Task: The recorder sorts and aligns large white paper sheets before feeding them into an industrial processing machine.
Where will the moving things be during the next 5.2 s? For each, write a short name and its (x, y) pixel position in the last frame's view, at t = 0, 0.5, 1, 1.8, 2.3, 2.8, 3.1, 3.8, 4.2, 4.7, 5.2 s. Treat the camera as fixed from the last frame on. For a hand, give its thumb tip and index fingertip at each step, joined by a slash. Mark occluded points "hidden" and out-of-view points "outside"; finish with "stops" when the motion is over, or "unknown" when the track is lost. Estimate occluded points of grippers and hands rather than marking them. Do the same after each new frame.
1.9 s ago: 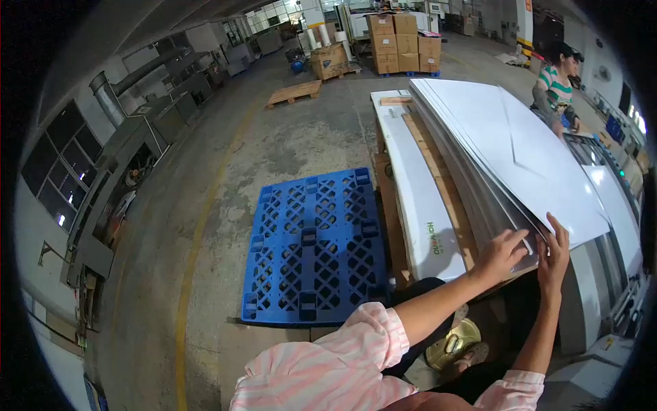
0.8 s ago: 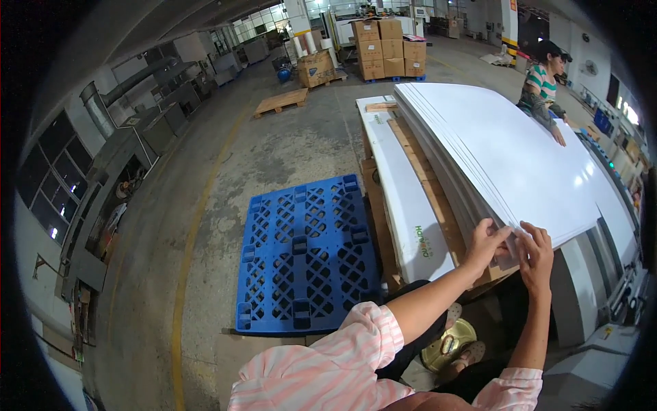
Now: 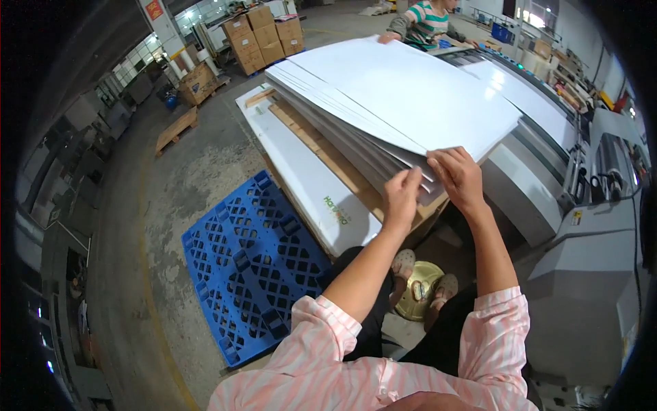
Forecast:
stack of large white paper sheets: (400, 101) (397, 95) (388, 98) (396, 95) (420, 104) (429, 108) (444, 112) (516, 126) (576, 121) stops
left hand: (417, 167)/(423, 182) (417, 174)/(422, 185) (412, 172)/(420, 174) (418, 173)/(426, 179) (411, 163)/(414, 171) (406, 166)/(410, 175) (401, 162)/(407, 169) (368, 156)/(379, 161) (434, 152)/(453, 146) (493, 161)/(503, 155) (524, 147)/(524, 146)
right hand: (434, 162)/(434, 154) (449, 129)/(441, 133) (426, 168)/(418, 157) (443, 199)/(443, 182) (523, 334)/(522, 326) (614, 306)/(629, 303) (607, 297)/(627, 297) (600, 306)/(612, 303) unknown

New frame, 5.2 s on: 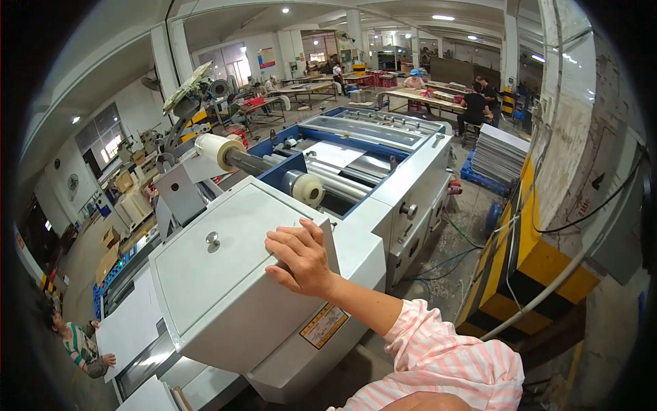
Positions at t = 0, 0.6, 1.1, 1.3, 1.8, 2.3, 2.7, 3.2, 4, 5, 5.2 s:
stack of large white paper sheets: (149, 399) (149, 399) (149, 399) (149, 399) (149, 399) outside outside outside outside outside outside
right hand: (268, 267)/(272, 244) (267, 267)/(270, 243) (269, 266)/(272, 245) (270, 266)/(274, 245) (266, 243)/(273, 227) (251, 347)/(244, 331) outside outside outside outside outside

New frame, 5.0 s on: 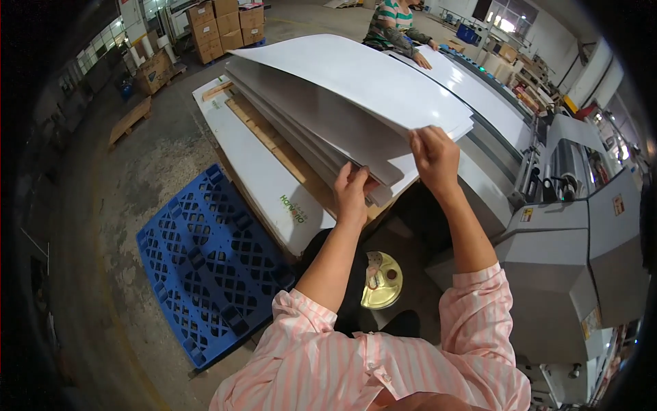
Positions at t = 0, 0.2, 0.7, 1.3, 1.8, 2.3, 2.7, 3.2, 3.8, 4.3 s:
left hand: (365, 166)/(365, 161) (368, 163)/(359, 159) (366, 165)/(356, 154) (368, 165)/(353, 160) (370, 164)/(366, 159) (369, 169)/(373, 176) (372, 173)/(379, 175) (371, 170)/(379, 171) (363, 168)/(347, 159) (368, 169)/(367, 159)
right hand: (412, 135)/(417, 140) (396, 162)/(401, 163) (409, 138)/(410, 138) (389, 173)/(393, 174) (395, 163)/(396, 164) (386, 171)/(397, 171) (407, 138)/(417, 146) (390, 176)/(396, 174) (398, 170)/(399, 170) (390, 171)/(396, 170)

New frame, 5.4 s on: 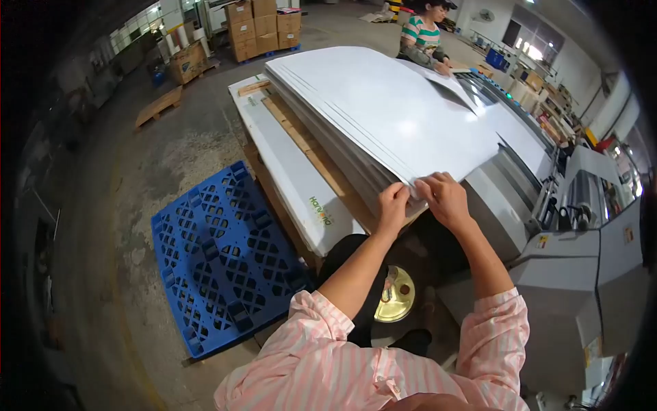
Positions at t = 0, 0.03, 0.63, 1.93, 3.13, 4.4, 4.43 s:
stack of large white paper sheets: (385, 111) (387, 111) (367, 105) (380, 111) (369, 108) (387, 106) (388, 106)
left hand: (407, 185)/(411, 190) (407, 183)/(412, 187) (407, 186)/(389, 169) (411, 184)/(410, 185) (404, 187)/(402, 177) stops
right hand: (422, 187)/(422, 182) (421, 188)/(421, 181) (430, 180)/(430, 179) (447, 148)/(448, 148) (425, 189)/(424, 185) (430, 173)/(429, 164) (430, 169)/(428, 161)

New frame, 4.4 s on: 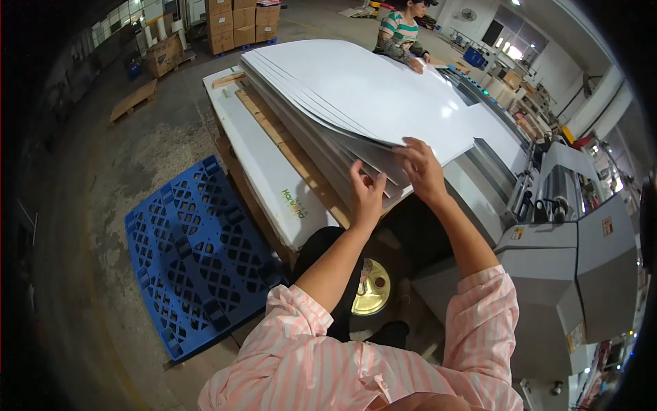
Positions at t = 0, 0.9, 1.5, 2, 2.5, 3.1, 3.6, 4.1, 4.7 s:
stack of large white paper sheets: (359, 98) (357, 99) (354, 106) (349, 107) (351, 111) (354, 113) (349, 114) (362, 117) (402, 126)
left hand: (381, 175)/(372, 165) (382, 175)/(390, 176) (387, 180)/(387, 191) (389, 175)/(387, 187) (385, 174)/(380, 184) (387, 175)/(383, 184) (383, 178)/(379, 187) (377, 179)/(378, 179) (363, 169)/(362, 171)
right hand: (401, 161)/(400, 153) (404, 153)/(400, 156) (459, 227)/(445, 219) (504, 333)/(497, 331) (500, 390)/(491, 382) outside outside (445, 345)/(432, 343) (390, 330)/(392, 329)

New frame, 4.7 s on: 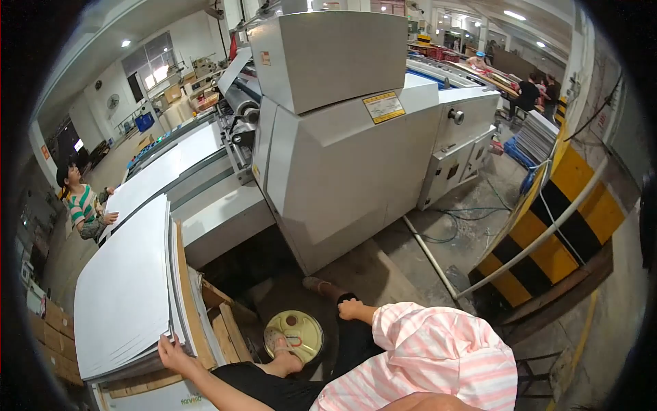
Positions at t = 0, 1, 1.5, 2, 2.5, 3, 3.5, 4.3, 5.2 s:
stack of large white paper sheets: (128, 288) (128, 287) (123, 300) (117, 322) (111, 320) (109, 332) (111, 329) (107, 330) (108, 324)
left hand: (160, 336)/(164, 334) (158, 337)/(159, 334) (163, 349)/(159, 344) (169, 332)/(169, 330) (169, 325)/(170, 323) (160, 336)/(164, 330) (154, 348)/(156, 333) (163, 328)/(171, 324) (167, 329)/(158, 330)
right hand: (340, 314)/(341, 310) (340, 314)/(339, 312) (338, 316)/(338, 313) (230, 299)/(228, 297) (167, 306)/(165, 300) (163, 316)/(162, 312) (166, 328)/(167, 323) (137, 310)/(141, 305) (159, 316)/(164, 310)

